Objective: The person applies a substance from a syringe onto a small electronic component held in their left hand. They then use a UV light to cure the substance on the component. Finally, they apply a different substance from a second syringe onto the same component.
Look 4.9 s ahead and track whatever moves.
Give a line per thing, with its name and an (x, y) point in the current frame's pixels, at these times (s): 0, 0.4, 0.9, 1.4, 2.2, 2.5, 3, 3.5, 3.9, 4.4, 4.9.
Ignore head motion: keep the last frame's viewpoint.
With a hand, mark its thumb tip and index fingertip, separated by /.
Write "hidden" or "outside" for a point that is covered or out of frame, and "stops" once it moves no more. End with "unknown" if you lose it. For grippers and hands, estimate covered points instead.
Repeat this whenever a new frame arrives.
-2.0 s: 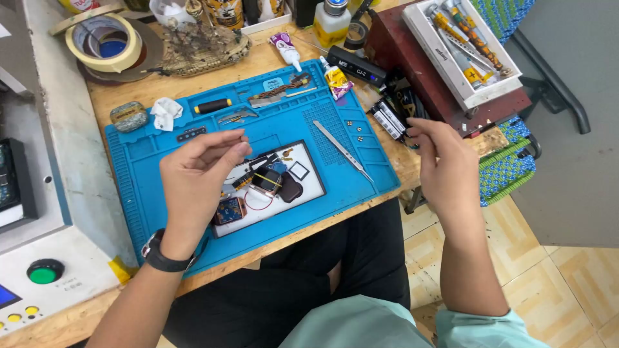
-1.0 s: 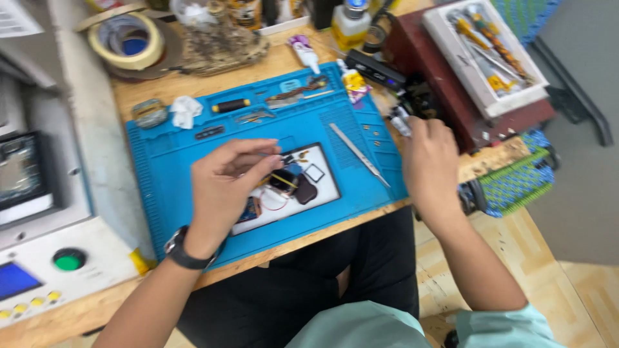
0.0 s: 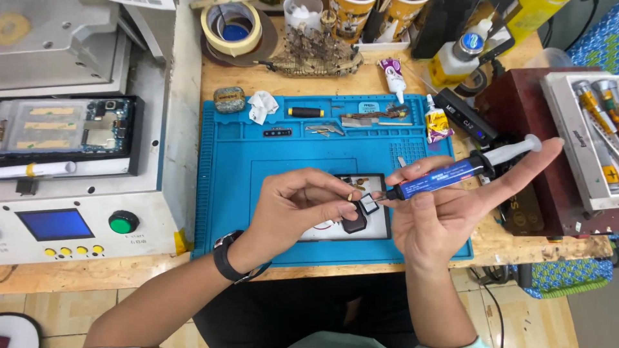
blue-labelled syringe with needle: (453, 174) (458, 172) (458, 186) (471, 227) (463, 210) (450, 210) (456, 221) stops
small round gold electronic component: (350, 196) (352, 195) (352, 198) (350, 204) (354, 210) stops
left hand: (348, 212)/(349, 192) (350, 211)/(349, 192) (352, 212)/(352, 193) (350, 218)/(349, 200) (350, 221)/(350, 202) (348, 225)/(348, 204) (352, 224)/(356, 204) (350, 224)/(353, 207) stops
right hand: (428, 182)/(551, 157) (433, 179)/(553, 157) (430, 193)/(557, 178) (445, 239)/(530, 233) (448, 215)/(544, 217) (437, 225)/(544, 214) (439, 231)/(526, 220) (436, 233)/(485, 212) (436, 235)/(488, 216) (439, 238)/(522, 234) (442, 237)/(517, 229)

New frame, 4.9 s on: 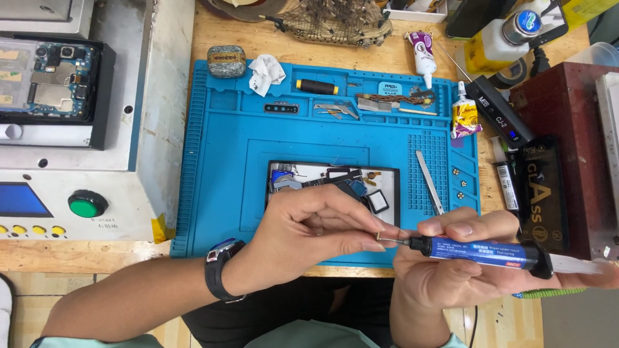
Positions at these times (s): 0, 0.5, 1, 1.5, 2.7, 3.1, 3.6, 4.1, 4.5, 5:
right hand: (475, 267)/(567, 267) (478, 267)/(560, 260) (480, 267)/(532, 249) (479, 265)/(559, 256) (480, 263)/(577, 265) (481, 265)/(577, 266) (486, 263)/(582, 269) (485, 264)/(581, 265) (486, 265)/(573, 262) (487, 263)/(565, 255)

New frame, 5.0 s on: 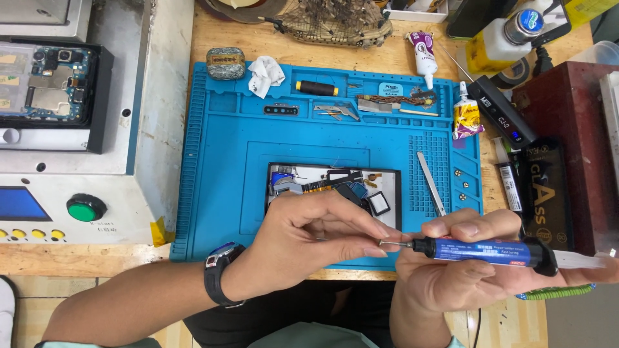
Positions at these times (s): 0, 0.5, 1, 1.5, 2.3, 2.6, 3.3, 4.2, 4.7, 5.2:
right hand: (489, 267)/(569, 259) (486, 269)/(574, 261) (486, 268)/(573, 259) (484, 267)/(554, 244) (492, 260)/(596, 261) (497, 262)/(597, 262) (516, 266)/(588, 252) (521, 265)/(473, 223) (525, 269)/(576, 241) (520, 263)/(595, 261)

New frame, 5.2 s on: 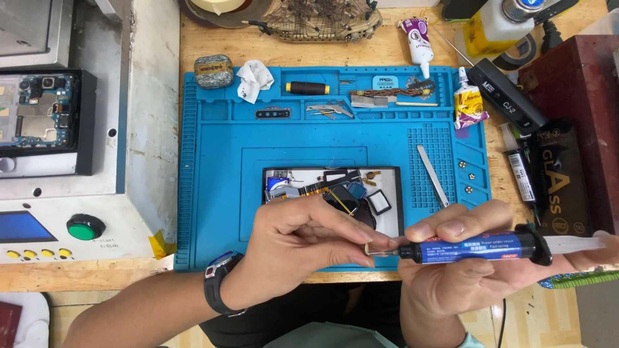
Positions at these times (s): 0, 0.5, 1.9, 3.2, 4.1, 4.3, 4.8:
blue-labelled syringe with needle: (486, 248) (485, 247) (490, 247) (478, 252) (495, 250) (500, 249) (476, 255)
small round gold electronic component: (367, 249) (368, 248) (376, 248) stops
left hand: (366, 264)/(366, 237) (367, 262)/(367, 238) (378, 261)/(373, 238) stops
right hand: (521, 262)/(607, 256) (528, 264)/(606, 245) (550, 260)/(507, 205) (485, 266)/(587, 250) (584, 268)/(470, 235) (583, 263)/(473, 235) (476, 269)/(580, 256)

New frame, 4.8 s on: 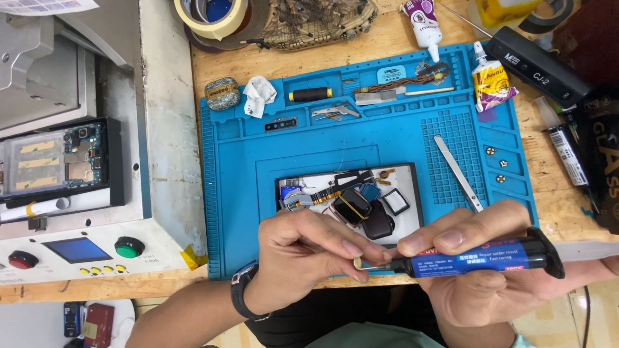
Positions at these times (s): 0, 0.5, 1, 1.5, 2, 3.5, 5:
right hand: (484, 275)/outside (487, 275)/outside (604, 290)/(461, 247) (490, 274)/(616, 250) (611, 291)/(461, 249) (497, 276)/outside (502, 272)/outside

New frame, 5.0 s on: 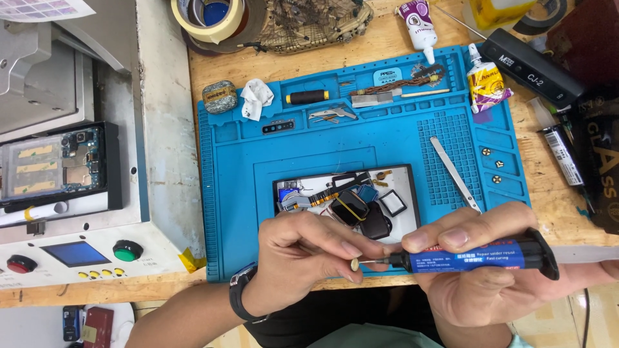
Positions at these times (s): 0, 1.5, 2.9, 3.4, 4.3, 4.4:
right hand: (498, 272)/outside (606, 291)/(461, 248) (566, 273)/(493, 218) (520, 269)/outside (519, 267)/outside (517, 266)/outside

